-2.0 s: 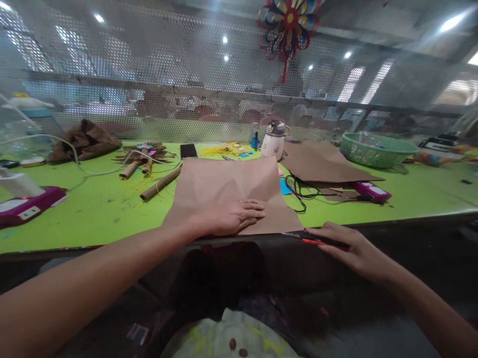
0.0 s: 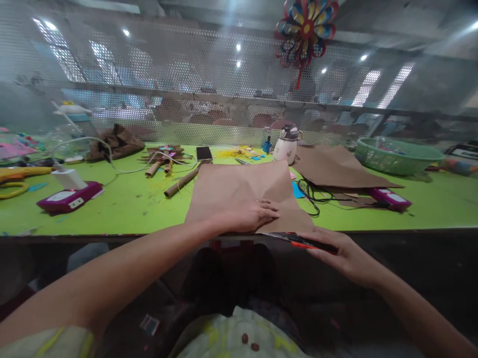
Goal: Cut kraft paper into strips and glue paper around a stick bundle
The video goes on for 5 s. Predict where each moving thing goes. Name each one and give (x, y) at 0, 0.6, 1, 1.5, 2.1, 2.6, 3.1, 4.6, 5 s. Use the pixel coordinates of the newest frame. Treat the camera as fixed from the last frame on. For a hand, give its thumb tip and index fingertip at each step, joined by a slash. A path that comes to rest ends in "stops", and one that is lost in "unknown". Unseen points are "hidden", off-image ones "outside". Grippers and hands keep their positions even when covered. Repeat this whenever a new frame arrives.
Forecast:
red and black utility knife: (300, 242) (304, 246) (303, 249) (297, 248) (298, 253) (296, 241) (288, 237) (270, 249) (265, 251)
large kraft paper sheet: (246, 193) (251, 200) (249, 199) (249, 197) (250, 197) (245, 198) (243, 203) stops
left hand: (275, 219)/(282, 221) (248, 232)/(254, 231) (246, 232)/(255, 229) (246, 231)/(257, 228) (246, 228)/(256, 227) (249, 222)/(251, 216) (241, 218)/(233, 217) stops
right hand: (312, 252)/(297, 237) (312, 255)/(298, 240) (312, 257)/(298, 242) (308, 257)/(293, 242) (309, 262)/(293, 245) (304, 250)/(291, 234) (298, 243)/(283, 231) (278, 255)/(264, 241) (277, 259)/(263, 244)

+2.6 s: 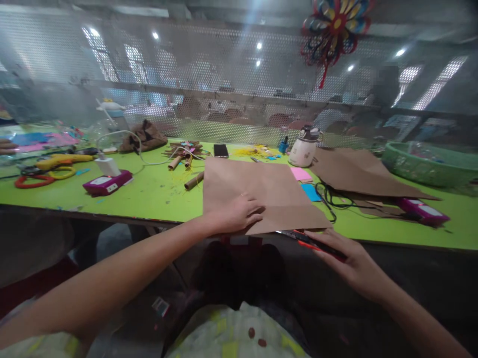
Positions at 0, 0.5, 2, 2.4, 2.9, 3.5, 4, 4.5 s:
red and black utility knife: (310, 243) (303, 238) (284, 247) (279, 249) (266, 251) (257, 251) (251, 251) (243, 251)
large kraft paper sheet: (260, 195) (259, 200) (261, 202) (262, 203) stops
left hand: (263, 218)/(264, 213) (255, 214)/(247, 212) stops
right hand: (319, 252)/(305, 235) (312, 245)/(297, 231) (291, 254)/(277, 239) (290, 257)/(276, 242) (277, 259)/(263, 244) (266, 258)/(252, 244) (259, 260)/(246, 246) (254, 261)/(240, 247)

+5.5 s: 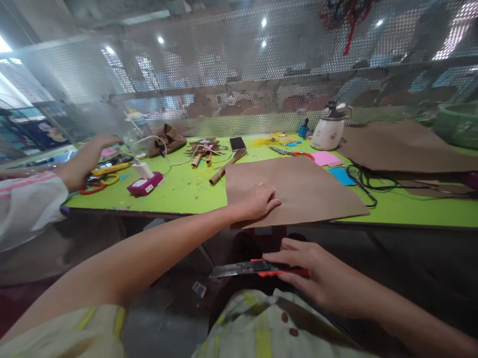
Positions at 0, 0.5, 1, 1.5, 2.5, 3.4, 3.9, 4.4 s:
red and black utility knife: (261, 268) (356, 154) (335, 158) stops
large kraft paper sheet: (288, 191) (281, 181) (283, 192) (279, 198) stops
kraft paper strip: hidden (291, 202) (281, 187) (283, 169) (274, 191) (275, 177) stops
left hand: (281, 202)/(273, 202) (277, 193)/(268, 198) (265, 175)/(258, 183) (273, 159)/(266, 165) unknown
right hand: (285, 272)/(264, 259) (361, 162)/(358, 152) (335, 155)/(334, 156) (291, 158)/(290, 167) (284, 166)/(278, 166) (299, 153)/(289, 146) (286, 158)/(285, 153) (293, 149)/(288, 151)

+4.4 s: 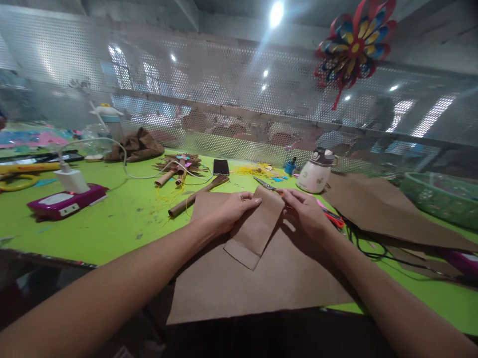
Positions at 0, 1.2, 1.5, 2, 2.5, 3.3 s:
kraft paper strip: (256, 228) (260, 224) (259, 225) (258, 227) (254, 224) (276, 212)
right hand: (284, 194)/(277, 193) (281, 204)/(279, 188) (283, 199)/(279, 187) (279, 200)/(279, 202) (281, 206)/(271, 193) (301, 187)/(292, 185)

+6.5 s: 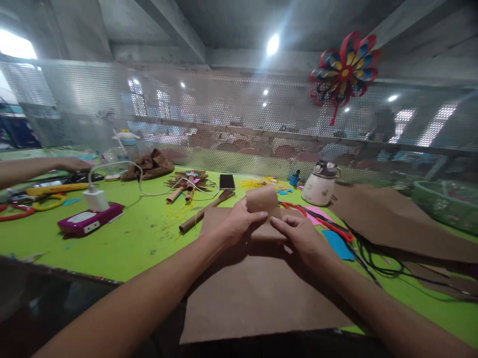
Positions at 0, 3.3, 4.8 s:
kraft paper strip: (264, 211) (266, 210) (272, 198)
right hand: (273, 219)/(285, 235) (278, 216)/(282, 230) (268, 216)/(274, 226)

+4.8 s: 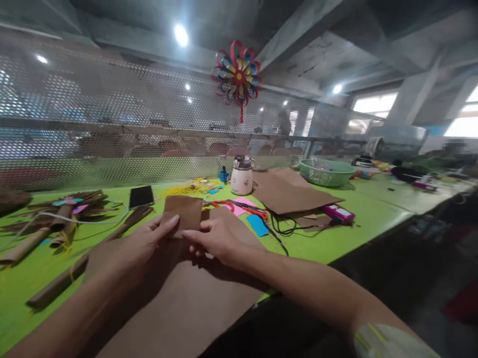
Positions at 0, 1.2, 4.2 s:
kraft paper strip: (183, 215) (207, 191) (206, 210)
right hand: (182, 236)/(190, 246) (172, 248)/(182, 262) (243, 174)/(228, 181)

